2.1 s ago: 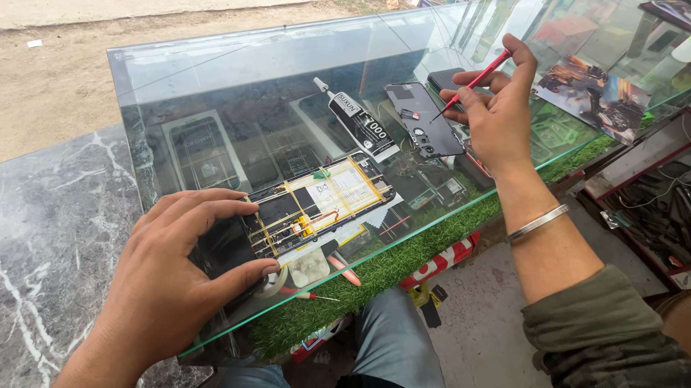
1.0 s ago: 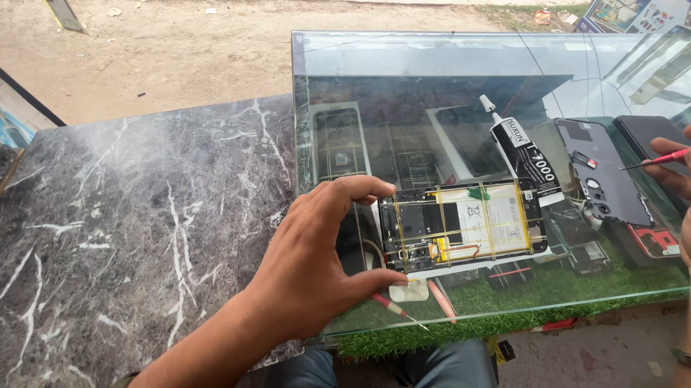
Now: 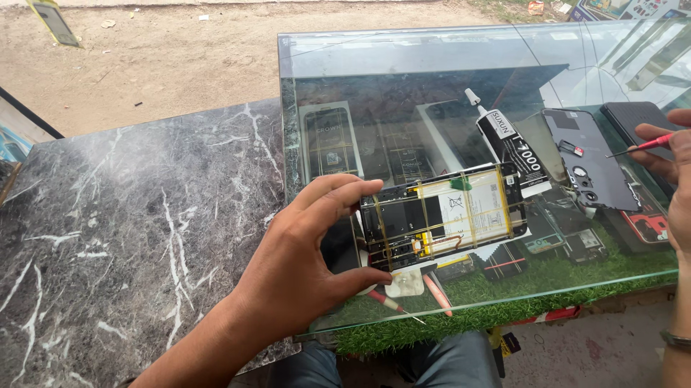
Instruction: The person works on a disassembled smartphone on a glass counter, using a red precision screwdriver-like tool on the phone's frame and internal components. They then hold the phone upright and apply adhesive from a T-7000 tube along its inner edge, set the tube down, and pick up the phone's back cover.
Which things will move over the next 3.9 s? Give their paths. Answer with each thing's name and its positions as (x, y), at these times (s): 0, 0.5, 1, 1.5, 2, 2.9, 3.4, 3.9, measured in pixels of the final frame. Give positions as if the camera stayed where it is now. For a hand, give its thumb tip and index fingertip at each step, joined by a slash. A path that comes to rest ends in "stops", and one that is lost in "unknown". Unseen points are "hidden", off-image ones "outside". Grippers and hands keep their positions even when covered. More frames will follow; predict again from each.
disassembled smartphone: (443, 217) (434, 209) (440, 218) (450, 230) (446, 233) (437, 231) stops
red precision screwdriver: (652, 143) (652, 144) outside outside (495, 135) (448, 148) (441, 147) (436, 147)
left hand: (386, 282)/(379, 184) (386, 278)/(370, 191) (388, 292)/(364, 192) (392, 298)/(370, 194) (393, 303)/(362, 200) (391, 300)/(365, 197) (387, 295)/(367, 200) (386, 293)/(362, 206)
right hand: (677, 132)/(666, 121) (679, 131)/(668, 120) outside (674, 136)/outside (477, 149)/(576, 61) (427, 171)/(494, 79) (428, 163)/(488, 76) (422, 166)/(480, 77)

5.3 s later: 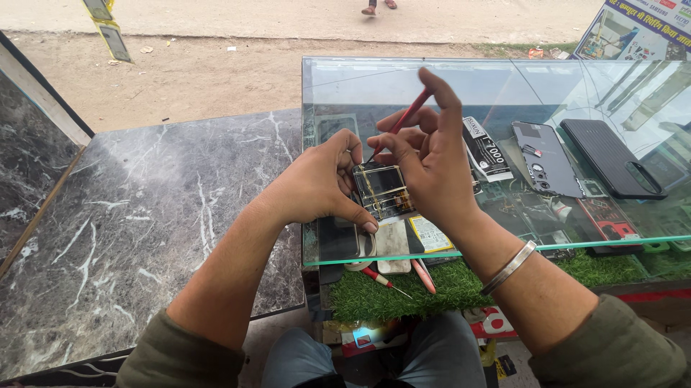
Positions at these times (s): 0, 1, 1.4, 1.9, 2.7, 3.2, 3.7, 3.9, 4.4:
disassembled smartphone: (406, 186) (407, 186) (406, 187) (408, 185) (413, 189) (426, 197) (428, 195) (414, 190) (397, 147)
red precision screwdriver: (399, 123) (374, 134) (374, 122) (376, 125) (567, 107) (598, 158) (577, 172) stops
left hand: (371, 231)/(356, 165) (372, 232)/(357, 162) (371, 234)/(357, 161) (372, 234)/(358, 164) (367, 237)/(357, 169) (384, 247)/(380, 171) (394, 241)/(388, 170) (380, 226)/(368, 165) (406, 178)/(378, 115)
right hand: (387, 139)/(423, 74) (373, 113)/(384, 92) (370, 116)/(383, 94) (367, 121)/(384, 101) (550, 132)/(589, 111) (601, 174)/(608, 167) (614, 168)/(616, 167) (615, 164)/(617, 164) (610, 159)/(611, 159)

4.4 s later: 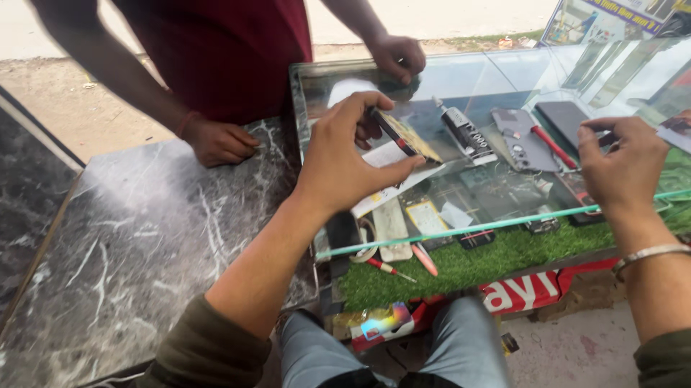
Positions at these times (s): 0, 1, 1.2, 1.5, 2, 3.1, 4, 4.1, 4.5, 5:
disassembled smartphone: (406, 136) (410, 98) (409, 97) (418, 96) (419, 106) (410, 92) (410, 135) stops
small black SIM tray: (512, 134) (512, 134) (512, 134) (512, 134) (512, 134) (512, 134) (514, 132) (511, 116) (430, 114) (427, 120)
left hand: (417, 162)/(387, 109) (378, 56)/(386, 58) (379, 73)/(385, 57) (389, 93)/(400, 62) (405, 108)/(397, 64) (384, 108)/(398, 60) (390, 145)/(417, 115) (392, 144)/(410, 117) stops
right hand: (586, 133)/(587, 133) (419, 128)/(425, 102) (421, 123)/(422, 102) (427, 119)/(426, 89) (431, 119)/(425, 95) (525, 126)/(522, 115) (523, 130)/(511, 114) (518, 118)/(505, 102) (446, 114)/(436, 99) (440, 119)/(431, 106)

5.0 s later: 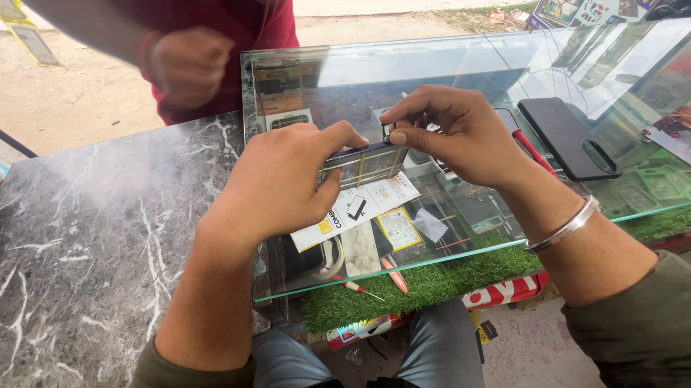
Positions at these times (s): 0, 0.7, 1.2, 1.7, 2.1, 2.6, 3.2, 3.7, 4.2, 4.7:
disassembled smartphone: (356, 166) (354, 165) (357, 160) (376, 70) (371, 67) (375, 69) (377, 70) (370, 88) stops
left hand: (332, 175)/(355, 140) (331, 175)/(354, 140) (332, 171)/(355, 136) (372, 84)/(343, 52) (326, 69)/(339, 79) (328, 71)/(341, 85) (332, 73)/(345, 83) (335, 68)/(355, 62) (340, 72)/(358, 67) (335, 72)/(370, 68)
right hand: (397, 138)/(387, 121) (400, 152)/(397, 138) (399, 164)/(397, 123) (378, 129)/(391, 75) (364, 136)/(413, 45) (369, 136)/(412, 50) (369, 135)/(414, 52) (372, 143)/(383, 72) (370, 149)/(374, 88) (366, 150)/(383, 86)

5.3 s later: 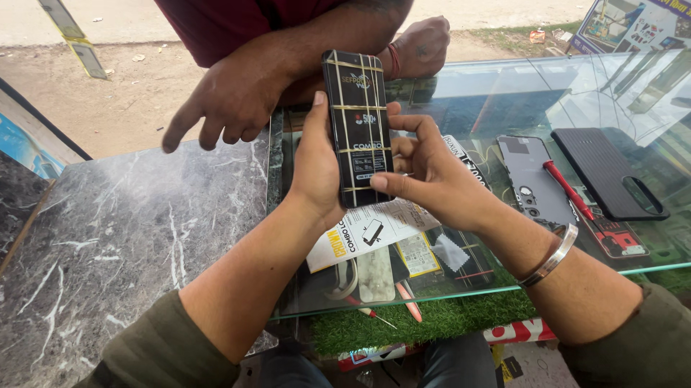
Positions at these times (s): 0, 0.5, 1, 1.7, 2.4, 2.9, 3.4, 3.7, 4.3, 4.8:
disassembled smartphone: (357, 128) (375, 158) (385, 177) (380, 170) (377, 170) (378, 163) (383, 155) (399, 159) (403, 167) (351, 136)
yellow rubber band: hidden hidden hidden hidden hidden (404, 105) (403, 101) (411, 96) (425, 104) (414, 156)
left hand: (318, 92)/(393, 102) (352, 108)/(410, 121) (377, 124)/(428, 150) (364, 119)/(420, 139) (363, 119)/(419, 136) (357, 113)/(416, 130) (360, 110)/(417, 128) (389, 125)/(409, 109) (391, 135)/(433, 135) (302, 95)/(375, 83)
right hand: (377, 180)/(386, 127) (427, 110)/(425, 134) (430, 109)/(433, 128) (442, 104)/(443, 116) (419, 123)/(425, 117) (430, 112)/(444, 102) (420, 124)/(444, 100) (422, 123)/(448, 99) (472, 103)/(497, 82) (418, 158)/(449, 125)

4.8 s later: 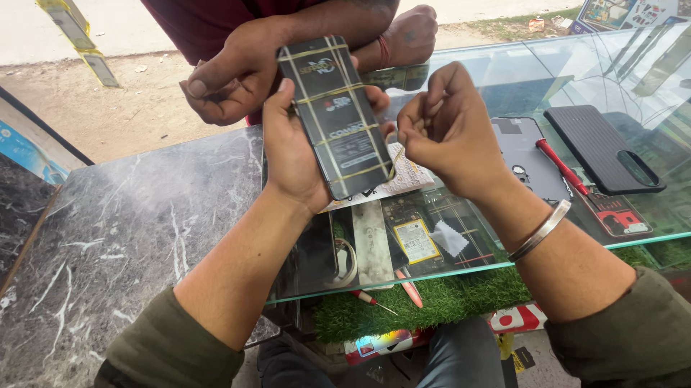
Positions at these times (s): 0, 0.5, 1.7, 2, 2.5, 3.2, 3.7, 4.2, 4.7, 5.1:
disassembled smartphone: (337, 117) (338, 118) (379, 165) (382, 183) (364, 145) (368, 145) (370, 149) (376, 169) (375, 162) (356, 133)
yellow rubber band: (315, 52) (315, 52) (391, 104) (404, 114) (420, 142) hidden hidden hidden hidden hidden
yellow rubber band: (328, 94) (328, 94) (328, 94) (328, 94) (328, 94) (366, 126) (363, 128) (380, 135) (434, 92) (416, 112)
left hand: (286, 79)/(357, 64) (289, 81)/(364, 70) (365, 107)/(411, 139) (378, 121)/(418, 164) (335, 88)/(399, 114) (335, 86)/(402, 119) (338, 86)/(402, 121) (354, 96)/(412, 148) (337, 88)/(410, 131) (301, 70)/(386, 99)
right hand: (405, 137)/(433, 102) (416, 138)/(431, 115) (405, 108)/(438, 90) (413, 107)/(463, 92) (433, 109)/(458, 92) (387, 127)/(413, 114) (379, 140)/(399, 133) (392, 126)/(429, 114) (440, 87)/(482, 71) (419, 121)/(442, 97)

